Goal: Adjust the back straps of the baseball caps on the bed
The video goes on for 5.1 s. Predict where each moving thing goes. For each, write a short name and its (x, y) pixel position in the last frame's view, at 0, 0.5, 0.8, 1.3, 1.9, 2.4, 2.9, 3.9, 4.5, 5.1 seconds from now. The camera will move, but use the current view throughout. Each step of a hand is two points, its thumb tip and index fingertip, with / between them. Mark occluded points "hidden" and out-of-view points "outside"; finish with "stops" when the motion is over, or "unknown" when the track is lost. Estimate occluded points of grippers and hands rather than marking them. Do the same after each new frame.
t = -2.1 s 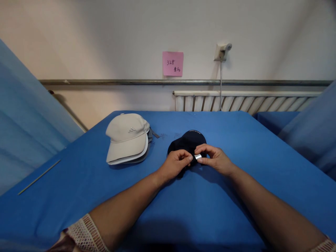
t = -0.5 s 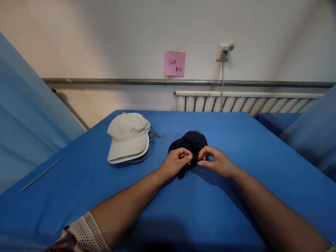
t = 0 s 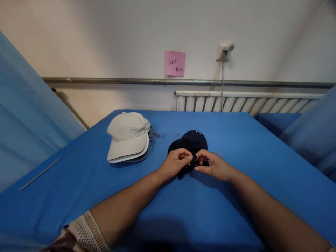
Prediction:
left hand: (194, 158)/(192, 159) (195, 157)/(192, 159) (195, 157)/(192, 159) (196, 158)/(193, 160) (194, 154)/(191, 158) (197, 159)/(194, 162) (198, 160)/(195, 160) (198, 165)/(196, 156) (194, 163)/(196, 158) (192, 158)/(191, 152)
right hand: (196, 169)/(197, 163) (196, 174)/(199, 167) (198, 172)/(200, 165) (196, 172)/(199, 164) (200, 157)/(201, 152) (199, 160)/(200, 154) (197, 161)/(199, 154) (197, 157)/(197, 157) (204, 147)/(206, 149) (197, 159)/(199, 144)

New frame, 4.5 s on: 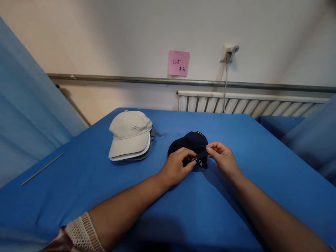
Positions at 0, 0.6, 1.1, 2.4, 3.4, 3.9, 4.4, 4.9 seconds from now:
left hand: (195, 163)/(197, 159) (193, 158)/(193, 152) (193, 160)/(195, 155) (195, 162)/(199, 153) (196, 159)/(196, 158) (197, 159)/(197, 156) (198, 158)/(196, 158) (200, 159)/(197, 160)
right hand: (206, 147)/(208, 149) (199, 160)/(201, 145) (198, 159)/(193, 152) (201, 154)/(202, 153) (199, 153)/(203, 160) (199, 152)/(204, 160) stops

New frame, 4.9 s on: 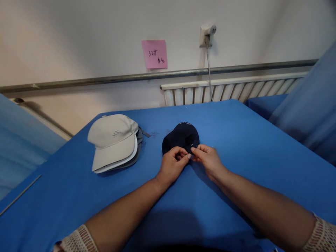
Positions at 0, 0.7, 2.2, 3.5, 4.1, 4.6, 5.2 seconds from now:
left hand: (191, 156)/(188, 156) (185, 156)/(184, 149) (187, 158)/(185, 151) (186, 151)/(184, 153) (184, 152)/(183, 155) (186, 153)/(183, 159) (185, 152)/(181, 158)
right hand: (190, 148)/(196, 155) (186, 154)/(184, 157) (189, 150)/(195, 150) (189, 150)/(194, 149) (187, 151)/(194, 151) (187, 153)/(193, 153) (188, 153)/(192, 153)

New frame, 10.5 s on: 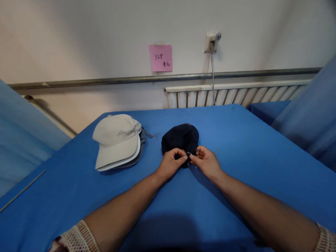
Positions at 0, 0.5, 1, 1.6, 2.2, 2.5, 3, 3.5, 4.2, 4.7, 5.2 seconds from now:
left hand: (189, 158)/(186, 158) (188, 155)/(185, 158) (188, 155)/(185, 159) (189, 159)/(185, 156) (188, 156)/(185, 157) (188, 156)/(185, 157) (188, 156)/(185, 157) (189, 157)/(185, 158) (188, 156)/(185, 158) (190, 164)/(188, 152) (188, 163)/(188, 154)

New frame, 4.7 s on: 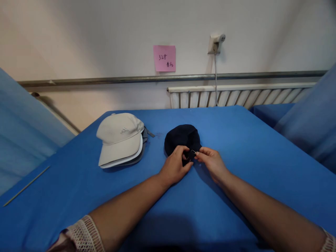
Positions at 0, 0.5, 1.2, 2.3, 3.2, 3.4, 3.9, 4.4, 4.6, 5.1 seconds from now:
left hand: (192, 164)/(190, 152) (189, 162)/(190, 153) (187, 161)/(189, 153) (187, 157)/(189, 152) (188, 160)/(190, 154) (187, 159)/(190, 156) (187, 157)/(190, 155) (185, 153)/(188, 153) (186, 153)/(189, 154) (188, 151)/(186, 157)
right hand: (194, 152)/(197, 157) (196, 153)/(195, 153) (194, 154)/(197, 155) (195, 153)/(198, 147) (194, 157)/(190, 153) (194, 159)/(189, 153) (195, 159)/(190, 153) (197, 153)/(196, 156) (195, 152)/(199, 157) (193, 159)/(195, 153)

